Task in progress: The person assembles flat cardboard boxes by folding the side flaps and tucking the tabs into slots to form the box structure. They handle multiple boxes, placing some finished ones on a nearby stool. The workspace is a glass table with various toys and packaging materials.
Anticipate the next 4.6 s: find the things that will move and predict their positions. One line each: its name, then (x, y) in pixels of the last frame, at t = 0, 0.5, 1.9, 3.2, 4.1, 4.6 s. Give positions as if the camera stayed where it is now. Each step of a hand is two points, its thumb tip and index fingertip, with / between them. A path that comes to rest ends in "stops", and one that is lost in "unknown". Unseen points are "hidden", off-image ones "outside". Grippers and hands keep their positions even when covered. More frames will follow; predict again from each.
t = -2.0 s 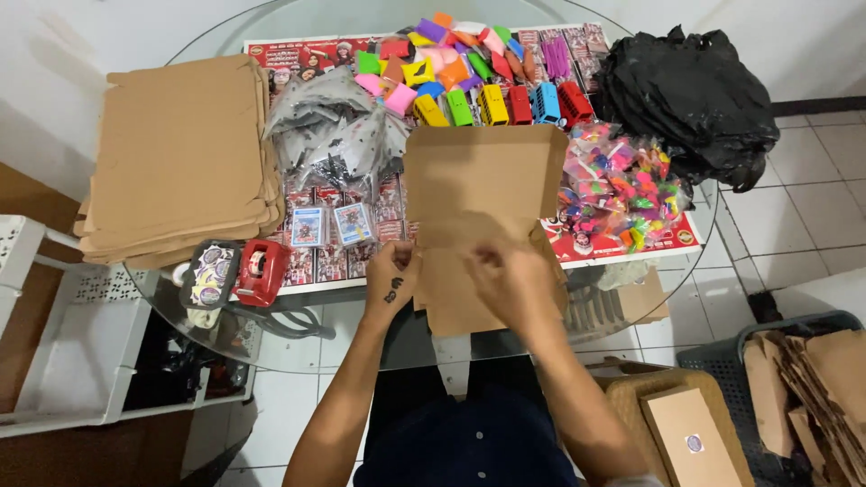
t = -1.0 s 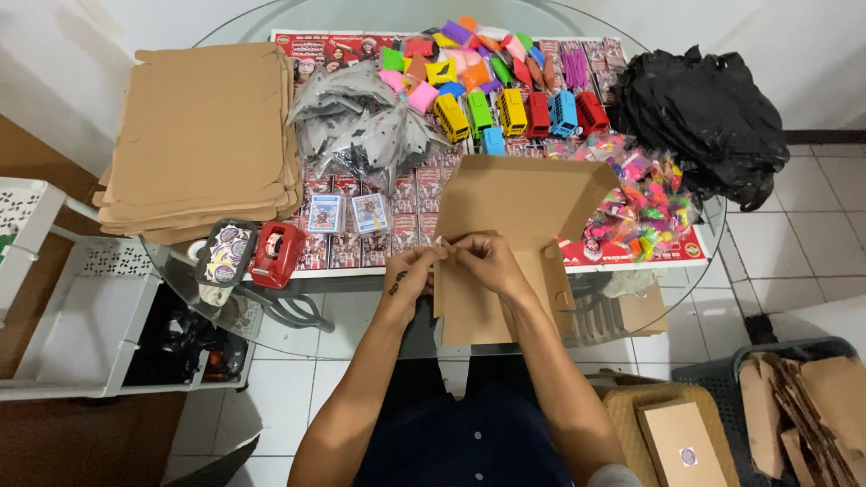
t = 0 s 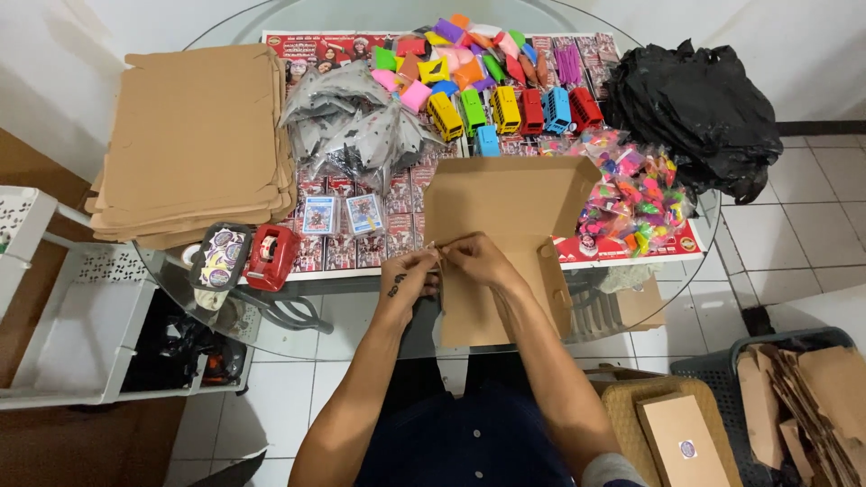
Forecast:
brown cardboard box with hinged lid: (502, 246) (503, 243) (507, 249) (541, 262) (561, 259) (492, 233)
light blue toy bus: hidden hidden (226, 377) (226, 377) (437, 166) (349, 199)
left hand: (436, 253)/(435, 255) (433, 253)/(435, 258) (433, 259)/(439, 254) (455, 212)/(449, 195) (420, 176)/(435, 194) (324, 220)/(364, 216)
right hand: (442, 249)/(434, 252) (442, 251)/(438, 262) (431, 260)/(443, 263) (475, 293)/(477, 292) (494, 274)/(505, 287) (420, 245)/(430, 239)

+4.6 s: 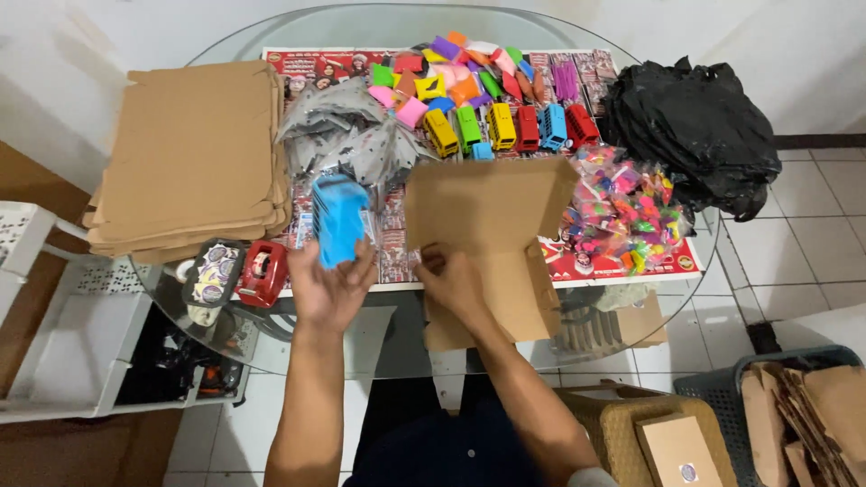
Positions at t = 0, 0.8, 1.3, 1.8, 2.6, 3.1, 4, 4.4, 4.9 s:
brown cardboard box with hinged lid: (487, 250) (458, 240) (458, 240) (458, 240) (458, 240) (458, 240) (482, 248) (473, 240) (480, 236)
light blue toy bus: (340, 219) (612, 345) (754, 476) outside outside outside hidden hidden hidden
left hand: (313, 242)/(353, 237) (645, 370)/(647, 331) outside outside (803, 470)/(800, 440) (567, 327)/(574, 309) (426, 313)/(417, 318) (420, 310)/(422, 315) (415, 310)/(421, 314)
right hand: (412, 264)/(423, 257) (628, 384)/(654, 338) outside outside (832, 451)/(835, 433) (641, 322)/(636, 304) (419, 354)/(429, 323) (433, 317)/(438, 320) (433, 296)/(429, 309)

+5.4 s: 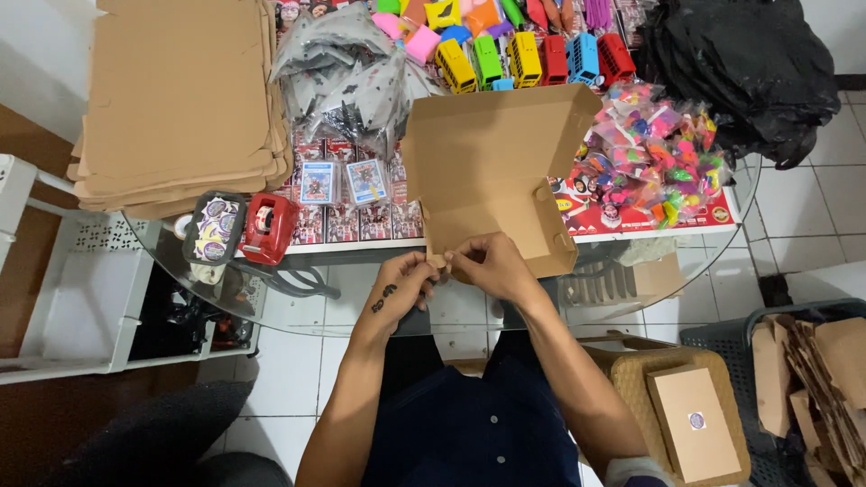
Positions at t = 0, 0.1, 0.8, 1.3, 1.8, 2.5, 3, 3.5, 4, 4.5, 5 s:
brown cardboard box with hinged lid: (491, 187) (492, 187) (491, 185) (498, 186) (494, 183) (513, 184) (520, 186) (520, 223) (516, 230) (511, 227) (505, 229)
left hand: (434, 266)/(443, 269) (434, 267)/(444, 272) (442, 266)/(444, 272) (445, 262)/(445, 267) (449, 262)/(450, 271) (457, 260)/(454, 264) (458, 256)/(456, 262) (454, 261)/(451, 266) (454, 261)/(457, 261) (451, 260)/(453, 257) (453, 257)/(443, 249)
right hand: (450, 256)/(448, 264) (450, 256)/(449, 263) (450, 253)/(449, 263) (454, 265)/(449, 260) (453, 265)/(447, 260) (455, 262)/(447, 258) (450, 270)/(446, 259) (453, 267)/(448, 246) (444, 268)/(441, 248) (471, 279)/(469, 265) (435, 267)/(440, 250)

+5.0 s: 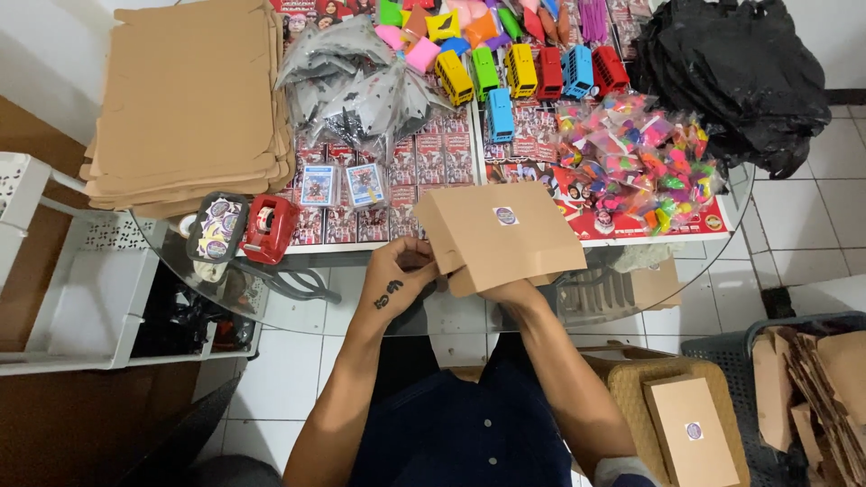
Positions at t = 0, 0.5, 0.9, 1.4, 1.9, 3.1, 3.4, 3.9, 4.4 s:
brown cardboard box with hinged lid: (501, 235) (497, 238) (484, 200) (545, 206) (547, 214) (518, 204) stops
left hand: (447, 260)/(437, 252) (429, 226)/(431, 206) (413, 178)/(411, 210) (484, 165)/(462, 204) (550, 165)/(542, 164) (551, 310)/(535, 313) (549, 285)/(545, 289) (563, 284)/(558, 287) (564, 288)/(558, 281)
right hand: (428, 269)/(435, 253) (406, 288)/(424, 272) (428, 273)/(440, 296) (535, 313)/(554, 306) (584, 320)/(607, 302) (570, 286)/(563, 287) (569, 286)/(563, 293) (570, 283)/(565, 286) (573, 280)/(574, 281)

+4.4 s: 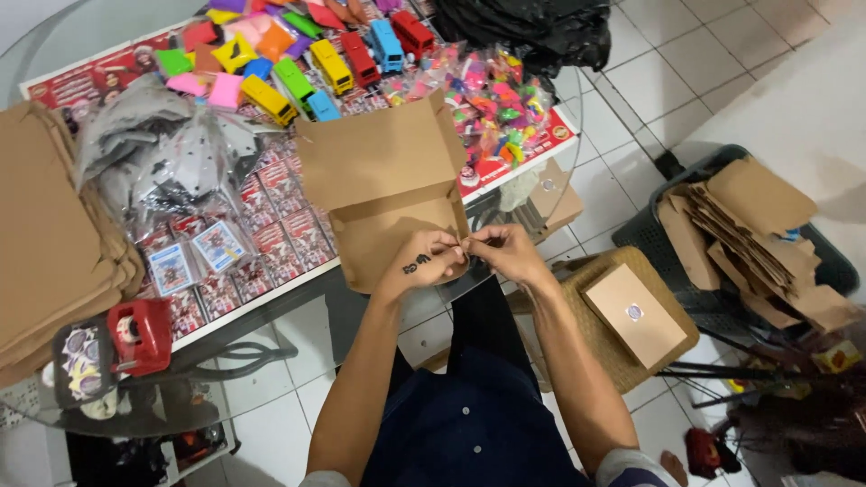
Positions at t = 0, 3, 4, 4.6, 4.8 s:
brown cardboard box with hinged lid: (388, 192) (424, 170) (436, 200) (406, 207) (406, 205)
left hand: (462, 252)/(457, 247) (427, 241)/(433, 232) (437, 239)/(438, 210) (343, 301)/(329, 276) (348, 288)/(326, 274)
right hand: (460, 244)/(464, 243) (473, 248)/(470, 248) (469, 256)/(469, 244) (487, 249)/(495, 235) (495, 244)/(497, 236)

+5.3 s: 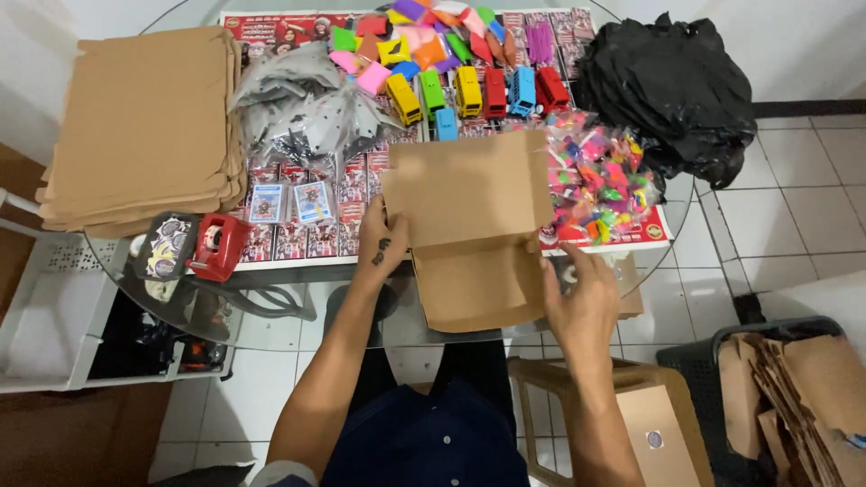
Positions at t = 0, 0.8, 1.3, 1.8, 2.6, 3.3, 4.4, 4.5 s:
brown cardboard box with hinged lid: (472, 233) (453, 250) (453, 252) (459, 259) (456, 257) (459, 254) (456, 250) (454, 249)
left hand: (401, 214)/(399, 200) (372, 221)/(382, 220) (381, 224)/(384, 226) (384, 232)/(387, 236) (380, 235)/(391, 233) (390, 239)/(391, 232) stops
right hand: (547, 261)/(563, 247) (394, 210)/(393, 212) (398, 222)/(396, 224) (403, 231)/(401, 236) (404, 237)/(405, 235) (408, 236)/(409, 240) (403, 240)/(393, 241) (397, 237)/(386, 237)

